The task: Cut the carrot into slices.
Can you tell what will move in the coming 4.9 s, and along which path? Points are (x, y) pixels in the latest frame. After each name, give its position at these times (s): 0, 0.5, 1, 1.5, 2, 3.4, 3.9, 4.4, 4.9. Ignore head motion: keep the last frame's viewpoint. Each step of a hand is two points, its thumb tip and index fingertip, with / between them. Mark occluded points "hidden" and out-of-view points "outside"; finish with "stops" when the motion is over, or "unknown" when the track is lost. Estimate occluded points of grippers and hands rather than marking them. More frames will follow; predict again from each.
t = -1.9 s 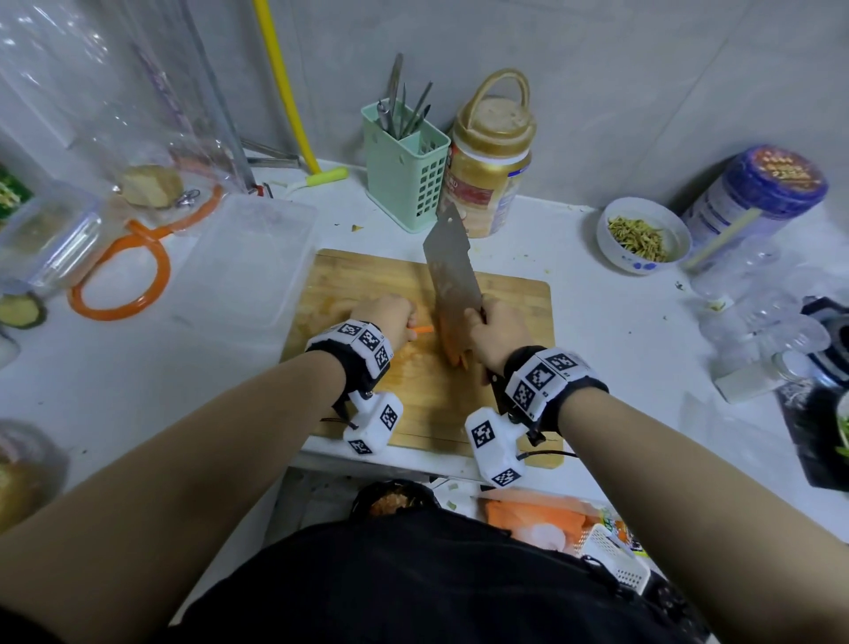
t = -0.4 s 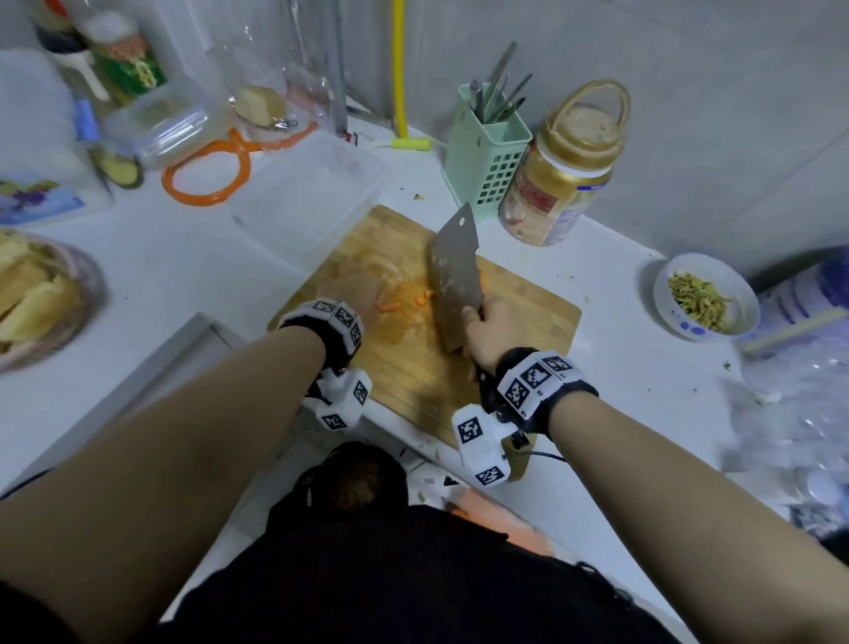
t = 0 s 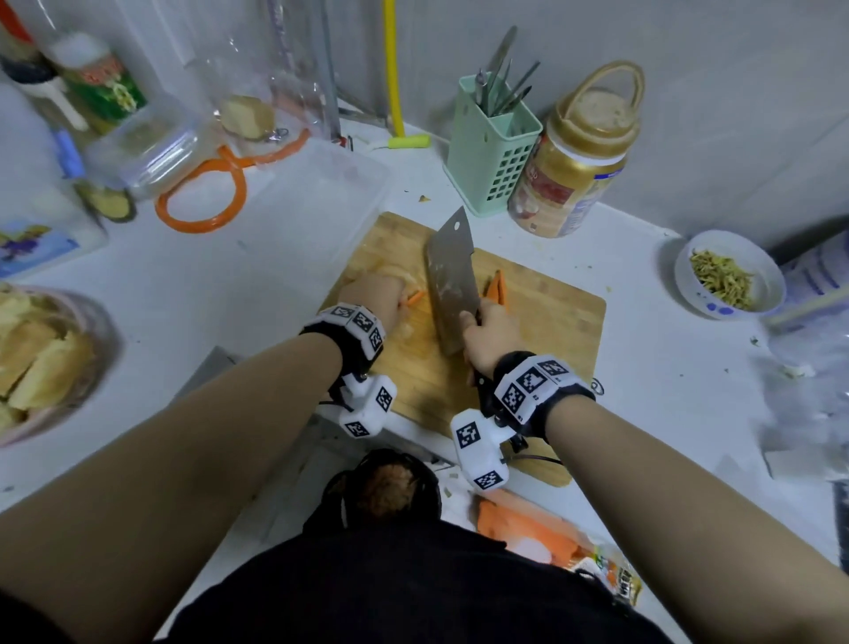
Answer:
steel cleaver with black handle: (454, 276) (464, 268) (433, 260) (417, 260) (416, 254) stops
orange carrot slice: (413, 297) (417, 297) (421, 298) hidden hidden hidden hidden (398, 311) (394, 313)
left hand: (401, 300)/(392, 305) (419, 299)/(410, 300) (412, 293)/(420, 301) (409, 290)/(417, 296) (412, 289)/(419, 295) (414, 294)/(418, 298) (415, 298)/(420, 299) (414, 302)/(418, 301) (415, 306)/(417, 303)
right hand: (466, 309)/(462, 315) (472, 302)/(472, 312) (450, 294)/(453, 305) (436, 301)/(442, 307) (435, 298)/(442, 305) (438, 290)/(443, 296) (436, 295)/(437, 300) (433, 291)/(432, 299) (434, 299)/(432, 305)

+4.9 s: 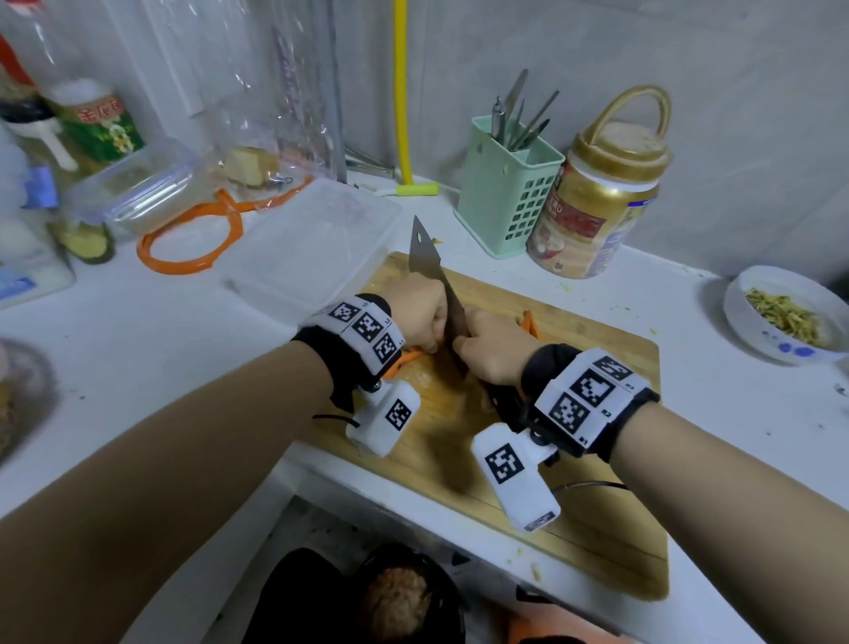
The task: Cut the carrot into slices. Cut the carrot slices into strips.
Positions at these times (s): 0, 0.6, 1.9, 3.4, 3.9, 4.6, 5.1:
steel cleaver with black handle: (435, 279) (444, 313) (518, 347) (529, 319) (515, 315) stops
orange carrot slice: (406, 359) (408, 358) (466, 354) (494, 340) stops
left hand: (431, 350)/(433, 346) (433, 348)/(434, 343) (464, 355)/(473, 351) (488, 345)/(497, 336) stops
right hand: (458, 335)/(456, 342) (450, 347)/(466, 372) (535, 356)/(538, 377) (544, 316)/(542, 332) (525, 312)/(534, 329) (524, 320)/(529, 338) (520, 327)/(524, 350)

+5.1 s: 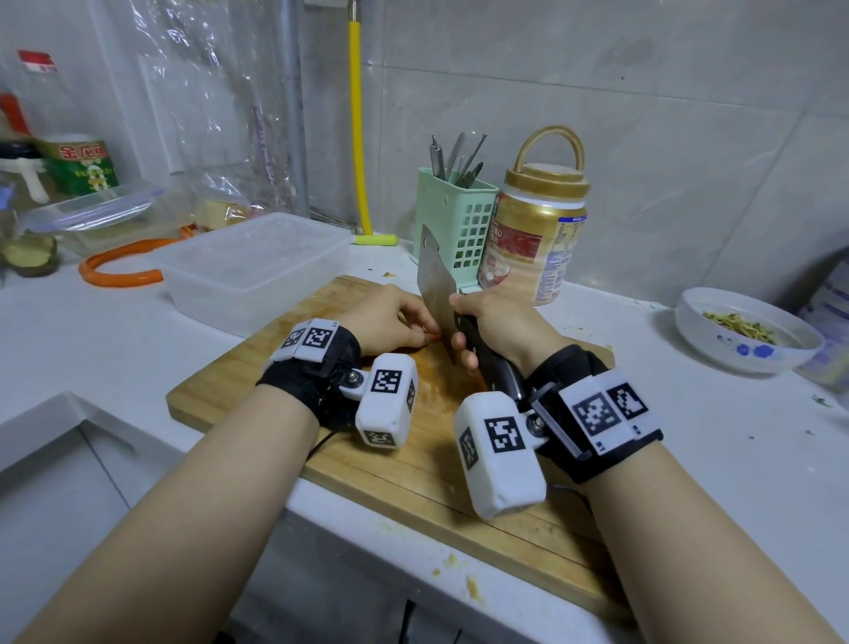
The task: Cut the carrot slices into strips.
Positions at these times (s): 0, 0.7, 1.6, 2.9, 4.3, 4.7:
right hand: (452, 302)/(455, 320) (457, 299)/(457, 321) (457, 288)/(460, 302) (451, 294)/(459, 312) (454, 295)/(461, 309) (456, 285)/(464, 301)

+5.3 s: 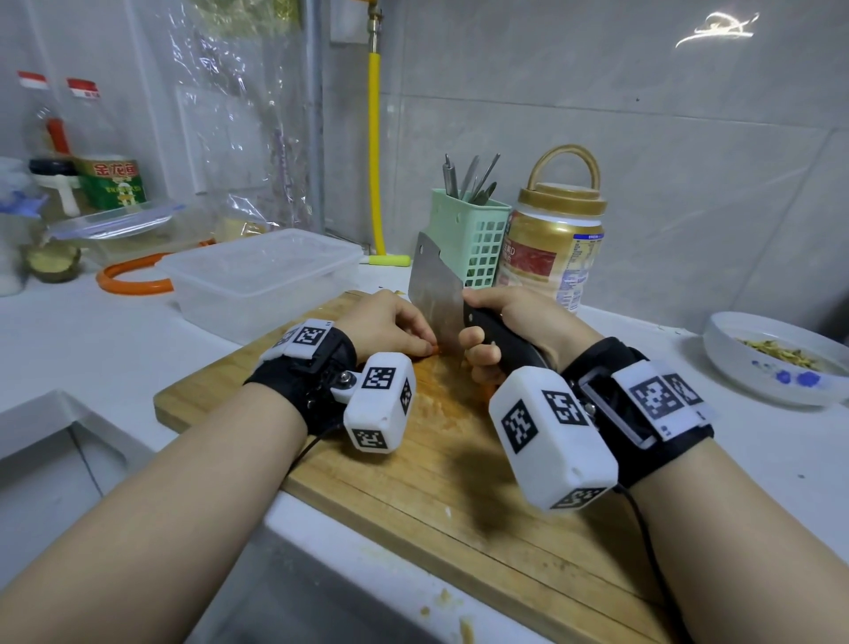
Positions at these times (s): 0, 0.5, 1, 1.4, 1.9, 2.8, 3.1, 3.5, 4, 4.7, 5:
steel cleaver with black handle: (439, 295) (435, 299) (435, 303) (442, 290) (434, 295) (424, 300) (426, 299) (431, 300) (427, 285) (425, 293) (421, 295)
left hand: (434, 350)/(435, 345) (433, 348)/(433, 345) (429, 345)/(426, 343) (426, 345)/(423, 345) (425, 346)/(424, 343) (420, 344)/(424, 344) (424, 354)/(429, 345) stops
right hand: (456, 299)/(463, 316) (450, 305)/(456, 327) (453, 304)/(460, 326) (462, 292)/(468, 314) (454, 297)/(459, 319) (439, 307)/(445, 333) (443, 306)/(452, 327) (448, 305)/(451, 322) (448, 289)/(452, 309) (443, 301)/(451, 321) (440, 303)/(450, 323)

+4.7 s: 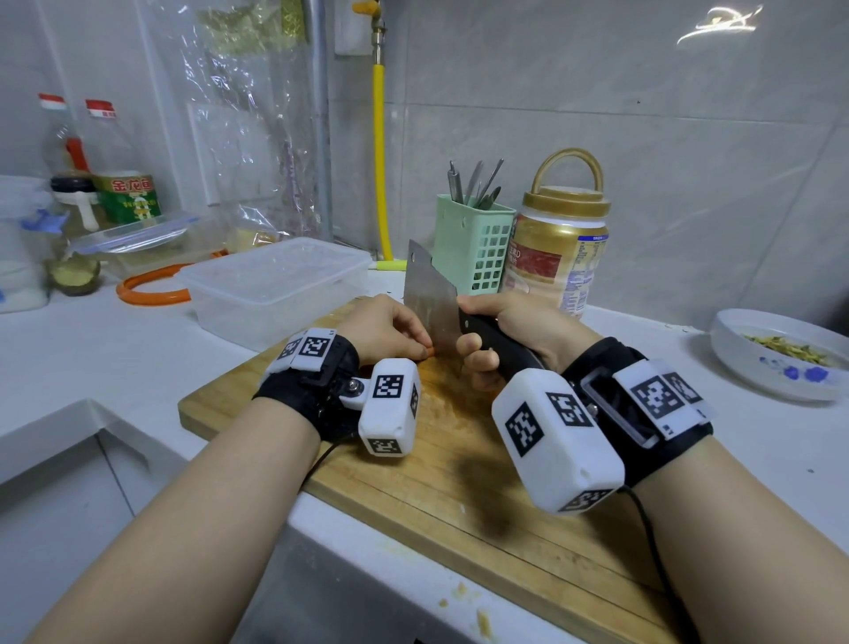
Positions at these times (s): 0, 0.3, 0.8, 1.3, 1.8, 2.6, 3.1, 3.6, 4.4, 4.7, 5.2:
steel cleaver with black handle: (434, 299) (431, 301) (431, 302) (444, 305) (432, 294) (426, 304) (427, 304) (449, 307) (431, 299) stops

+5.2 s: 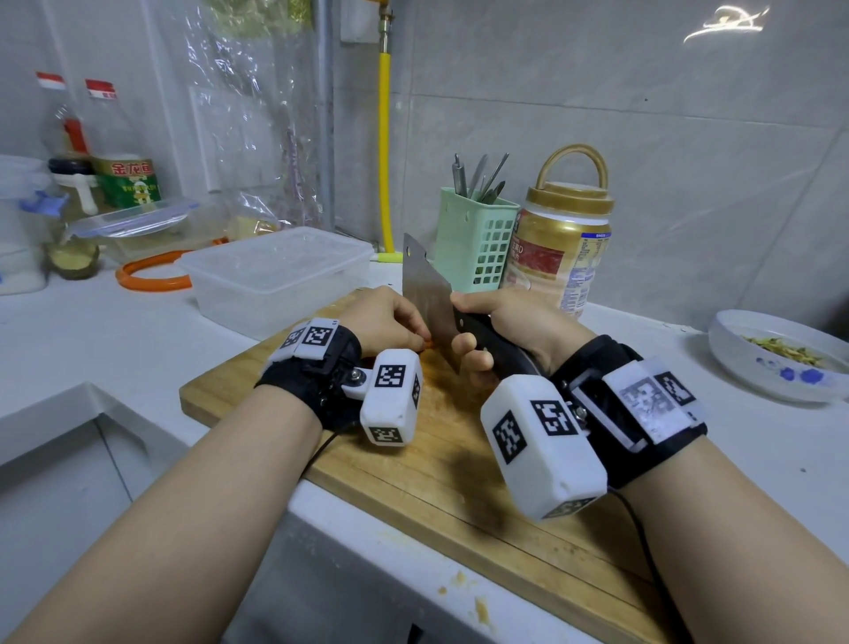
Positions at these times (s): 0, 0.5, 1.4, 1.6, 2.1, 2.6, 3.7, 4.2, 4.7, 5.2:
right hand: (447, 301)/(458, 322) (449, 306)/(458, 328) (457, 296)/(466, 314) (453, 300)/(465, 317) (447, 303)/(451, 326) (448, 307)/(450, 328) (449, 302)/(459, 321) (445, 303)/(456, 324) (438, 309)/(443, 337) (447, 308)/(457, 328)

